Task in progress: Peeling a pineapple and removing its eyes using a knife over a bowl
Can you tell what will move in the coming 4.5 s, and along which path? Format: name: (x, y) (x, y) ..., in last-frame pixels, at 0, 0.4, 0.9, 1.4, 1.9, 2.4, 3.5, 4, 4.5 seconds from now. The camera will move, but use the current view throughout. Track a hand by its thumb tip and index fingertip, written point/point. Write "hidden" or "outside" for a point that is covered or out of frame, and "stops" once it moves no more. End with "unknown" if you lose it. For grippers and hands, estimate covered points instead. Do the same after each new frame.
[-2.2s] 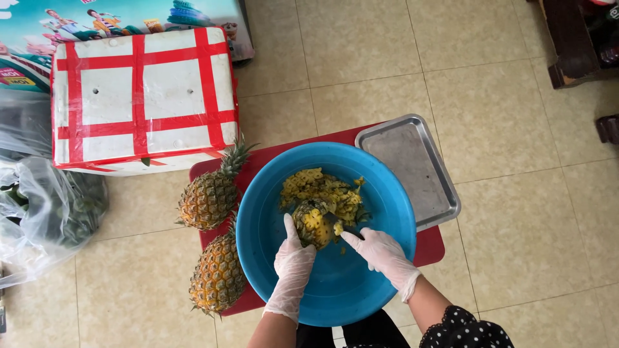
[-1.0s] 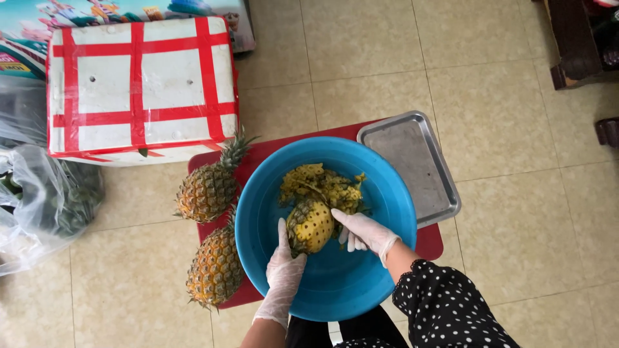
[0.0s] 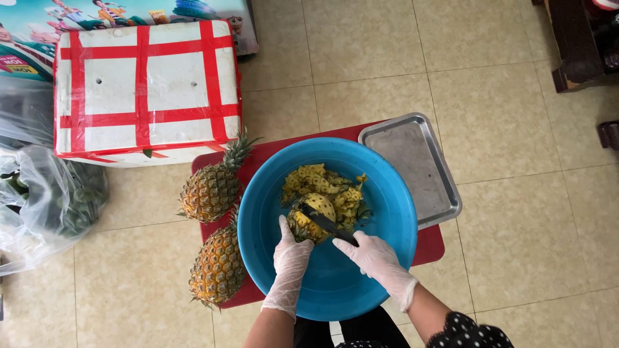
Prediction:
dark knife with wooden handle: (339, 232) (338, 217) (340, 217) (357, 232) (344, 241) (344, 217) (340, 224) (343, 228) (341, 222)
right hand: (336, 236)/(354, 242) (333, 220)/(352, 229) (339, 213)/(346, 245) (348, 218)/(346, 251) (341, 252)/(366, 252) (341, 213)/(351, 239) (336, 223)/(353, 233) (342, 225)/(361, 232) (336, 220)/(349, 248)

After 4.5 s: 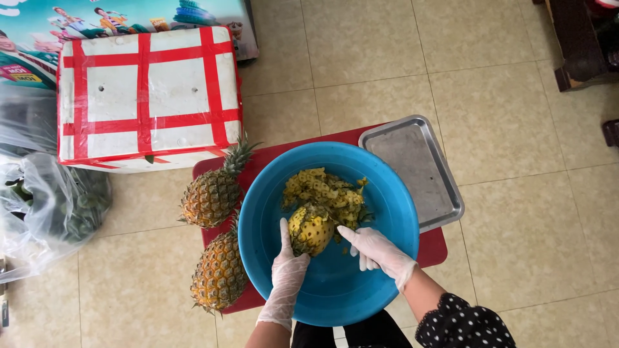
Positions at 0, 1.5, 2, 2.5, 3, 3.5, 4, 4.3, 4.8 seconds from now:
dark knife with wooden handle: (341, 227) (346, 249) (337, 231) (333, 220) (335, 226) (338, 226) (340, 228) (334, 226) (334, 216)
left hand: (303, 258)/(280, 219) (308, 246)/(282, 215) (306, 246)/(283, 214) (304, 247)/(280, 215) (303, 249)/(279, 216) (304, 250)/(280, 217) (301, 256)/(277, 220) (299, 260)/(275, 224) (300, 265)/(278, 227)
right hand: (337, 225)/(351, 253) (340, 254)/(366, 264) (333, 233)/(349, 250) (331, 220)/(343, 241) (329, 229)/(347, 236) (335, 228)/(353, 238) (336, 228)/(358, 251) (331, 223)/(350, 251) (332, 216)/(344, 249)

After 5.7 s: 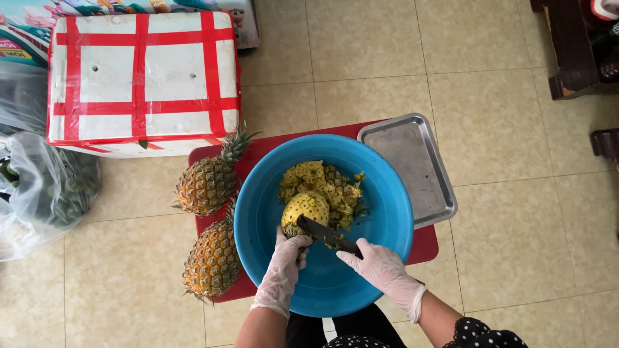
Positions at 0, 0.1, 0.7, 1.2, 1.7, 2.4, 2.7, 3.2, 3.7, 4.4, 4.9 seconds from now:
dark knife with wooden handle: (341, 243) (341, 241) (336, 227) (344, 229) (342, 218) (332, 206) (348, 240) (341, 218) (341, 208) (334, 218) (348, 232)
left hand: (309, 242)/(286, 222) (311, 243)/(281, 225) (315, 242)/(284, 225) (313, 245)/(283, 226) (310, 252)/(281, 227) (308, 254)/(280, 226) (314, 247)/(284, 223) (315, 251)/(283, 224) (311, 255)/(283, 222) (312, 248)/(284, 211) (309, 252)/(282, 216)
right hand: (340, 254)/(365, 256) (338, 250)/(364, 254) (331, 232)/(356, 238) (338, 232)/(362, 242) (335, 219)/(354, 242) (331, 206)/(343, 237) (345, 250)/(371, 252) (337, 221)/(358, 241) (340, 209)/(353, 236) (327, 221)/(352, 226) (345, 235)/(369, 247)

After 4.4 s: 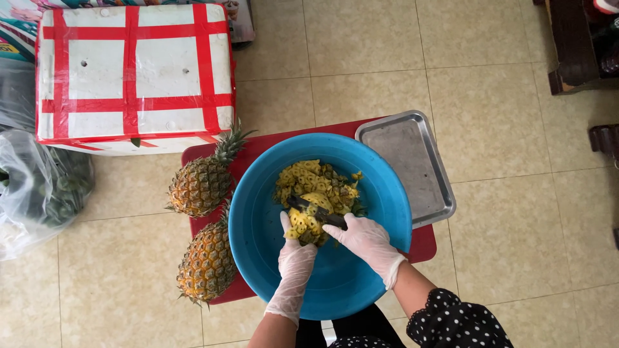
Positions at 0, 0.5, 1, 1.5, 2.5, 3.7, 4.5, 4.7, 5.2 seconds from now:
partly peeled pineapple: (310, 217) (308, 220) (307, 220) (308, 223) (309, 221) (307, 226) (306, 226) (303, 226) (300, 223)
dark knife with wooden handle: (331, 218) (346, 233) (345, 238) (339, 212) (342, 237) (346, 229) (339, 215) (344, 222) (328, 206)
right hand: (324, 222)/(349, 226) (342, 236)/(367, 249) (342, 242)/(365, 251) (335, 211)/(354, 233) (339, 244)/(365, 248) (342, 229)/(363, 250) (336, 212)/(350, 243) (344, 220)/(354, 248) (326, 207)/(340, 235)

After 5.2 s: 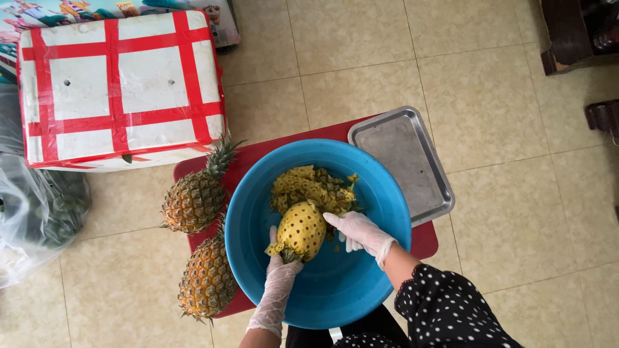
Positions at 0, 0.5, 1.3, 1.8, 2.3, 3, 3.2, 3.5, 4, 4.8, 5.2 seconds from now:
partly peeled pineapple: (301, 230) (303, 220) (298, 227) (306, 237) (301, 233) (304, 248) (304, 248) (304, 251) (303, 233) stops
dark knife with wooden handle: (327, 213) (339, 240) (344, 246) (345, 218) (349, 258) (347, 246) (349, 248) (347, 249) (352, 266) (348, 252) (336, 239)
left hand: (302, 264)/(273, 228) (306, 252)/(286, 233) (303, 257)/(285, 254) (308, 276)/(291, 243) (302, 268)/(292, 269) (301, 292)/(292, 262) (303, 291)/(292, 265) (302, 296)/(289, 256) (305, 274)/(290, 268) (301, 269)/(292, 274) (302, 270)/(294, 275)
right hand: (325, 213)/(342, 240) (336, 249)/(362, 248) (345, 254)/(365, 267) (339, 223)/(354, 243) (347, 272)/(375, 275) (342, 260)/(369, 267) (347, 264)/(362, 272) (344, 266)/(373, 266) (350, 286)/(382, 280) (352, 266)/(358, 276) (330, 257)/(357, 258)

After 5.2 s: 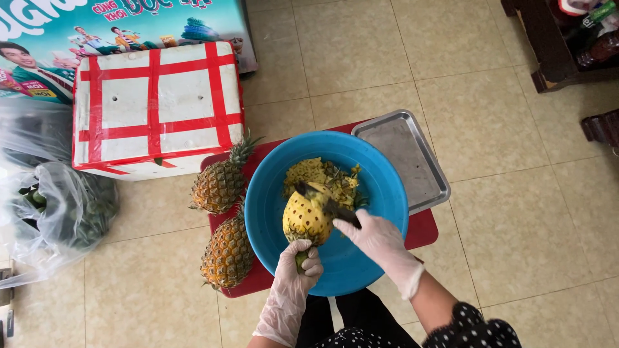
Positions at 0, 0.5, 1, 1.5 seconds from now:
partly peeled pineapple: (309, 216) (291, 222) (287, 222) (286, 220)
dark knife with wooden handle: (340, 211) (373, 213) (401, 213) (448, 225)
left hand: (311, 245)/(303, 250) (293, 252)/(281, 250) (287, 250)/(276, 237) (287, 245)/(277, 237)
right hand: (335, 224)/(359, 230) (374, 220)/(380, 238) (415, 217)/(423, 225) (462, 228)/(473, 236)

